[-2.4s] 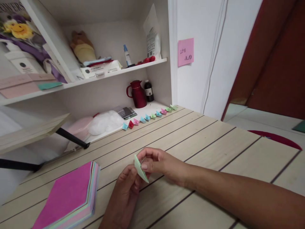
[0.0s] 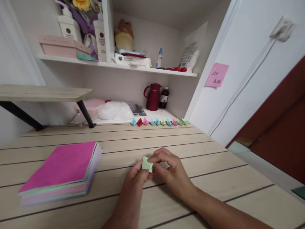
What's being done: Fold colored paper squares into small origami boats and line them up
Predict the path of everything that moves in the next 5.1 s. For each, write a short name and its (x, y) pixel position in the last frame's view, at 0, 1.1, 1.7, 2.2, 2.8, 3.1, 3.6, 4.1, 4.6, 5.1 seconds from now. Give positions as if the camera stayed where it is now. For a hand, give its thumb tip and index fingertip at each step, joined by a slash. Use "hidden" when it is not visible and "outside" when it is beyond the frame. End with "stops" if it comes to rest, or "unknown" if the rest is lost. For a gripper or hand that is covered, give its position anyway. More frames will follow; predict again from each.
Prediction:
light green folded paper: (147, 165) (149, 163) (148, 163) (143, 162) (156, 157) (154, 170) (146, 159) (149, 162) (147, 160) (150, 163)
left hand: (152, 168)/(153, 163) (150, 160)/(156, 159) (148, 160)/(154, 164) (148, 164)/(146, 175) (152, 164)/(150, 150) (155, 166)/(153, 164) (146, 160)/(144, 162) (148, 161)/(149, 173) (146, 161)/(145, 167) (147, 164)/(146, 170)
right hand: (155, 164)/(149, 164) (160, 152)/(154, 172) (150, 164)/(152, 173) (146, 166)/(150, 182) (161, 160)/(165, 172) (160, 170)/(157, 187) (156, 156)/(150, 160) (148, 168)/(147, 174) (145, 167)/(149, 174) (150, 165)/(151, 162)

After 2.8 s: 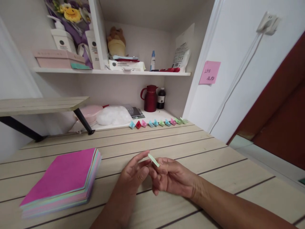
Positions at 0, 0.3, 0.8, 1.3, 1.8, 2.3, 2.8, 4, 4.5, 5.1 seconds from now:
light green folded paper: (153, 160) (152, 173) (144, 162) (148, 165) (146, 163) (149, 165) (149, 169) stops
left hand: (150, 167)/(148, 153) (152, 168)/(150, 166) (145, 163)/(144, 166) (146, 164)/(148, 176) (144, 164)/(144, 170) (147, 167)/(145, 173) (149, 170)/(146, 169) (147, 170)/(145, 173) (147, 172)/(146, 175) (146, 169)/(144, 165)
right hand: (158, 162)/(164, 174) (157, 172)/(156, 189) (153, 159)/(149, 163) (146, 172)/(147, 178) (144, 170)/(149, 177) (149, 168)/(150, 165) (150, 168)/(148, 168) (153, 174)/(145, 164) (153, 172)/(148, 170) (151, 170)/(149, 171)

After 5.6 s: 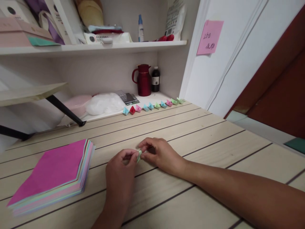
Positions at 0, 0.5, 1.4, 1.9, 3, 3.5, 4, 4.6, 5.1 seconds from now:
left hand: (137, 152)/(138, 155) (137, 151)/(136, 147) (137, 155)/(139, 156) (137, 155)/(139, 156) (137, 156)/(140, 157) (128, 153)/(130, 154) (135, 155)/(137, 157) (135, 155)/(137, 157) (130, 153)/(131, 155)
right hand: (142, 155)/(139, 151) (146, 147)/(144, 150) (143, 153)/(142, 153) (141, 151)/(143, 153) (144, 153)/(143, 156) (146, 150)/(142, 151) (143, 151)/(141, 153) (145, 152)/(144, 154) (142, 153)/(148, 153)

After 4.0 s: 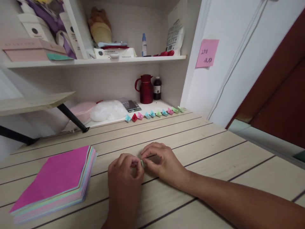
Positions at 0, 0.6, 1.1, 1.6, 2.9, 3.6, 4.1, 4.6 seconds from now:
left hand: (137, 164)/(140, 165) (138, 164)/(139, 166) (132, 162)/(133, 163) (136, 164)/(138, 166) (137, 164)/(140, 166) (139, 168)/(142, 159) (139, 169)/(143, 164) (140, 170)/(142, 163)
right hand: (145, 160)/(143, 162) (147, 160)/(146, 163) (144, 162)/(150, 162) (142, 166)/(139, 159) (149, 163)/(145, 163) stops

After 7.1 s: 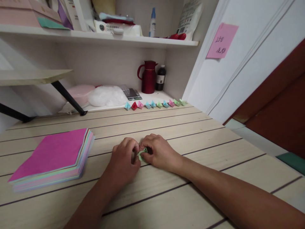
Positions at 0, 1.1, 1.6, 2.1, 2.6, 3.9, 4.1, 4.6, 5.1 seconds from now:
left hand: (133, 159)/(138, 154) (132, 161)/(137, 162) (136, 158)/(139, 157) (135, 161)/(137, 160) (134, 158)/(137, 156) (134, 151)/(137, 156) (134, 151)/(137, 156) (131, 152)/(134, 156) (130, 152)/(133, 156)
right hand: (144, 154)/(141, 153) (145, 155)/(142, 156) (145, 157)/(143, 155) (149, 158)/(139, 152) (146, 155)/(140, 152) (144, 153)/(142, 156) (143, 153)/(140, 151) (147, 156)/(141, 155) (145, 154)/(135, 156)

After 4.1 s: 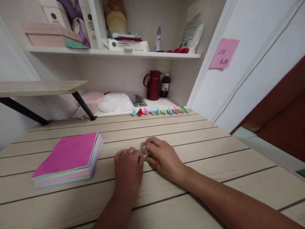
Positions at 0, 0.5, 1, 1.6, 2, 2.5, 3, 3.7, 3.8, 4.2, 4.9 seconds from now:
light green folded paper: (146, 159) (144, 158) (143, 157) (141, 156) (147, 153) (149, 154) (150, 152) (148, 155) (147, 154) (148, 147) (147, 148)
left hand: (141, 156)/(144, 161) (138, 157)/(140, 161) (137, 157)/(139, 160) (137, 154)/(139, 157) (143, 151)/(144, 153) (144, 154)/(146, 154) (145, 151)/(147, 157) (148, 152)/(147, 161) (146, 152)/(146, 161) (145, 150)/(145, 154) (147, 151)/(141, 148)
right hand: (149, 158)/(146, 156) (153, 161)/(147, 160) (151, 160)/(141, 161) (148, 163)/(144, 147) (149, 159)/(145, 143) (149, 163)/(152, 154) (149, 156)/(153, 150) (151, 144)/(152, 146) (152, 142)/(151, 143) (149, 145)/(152, 154) (151, 148)/(153, 150)

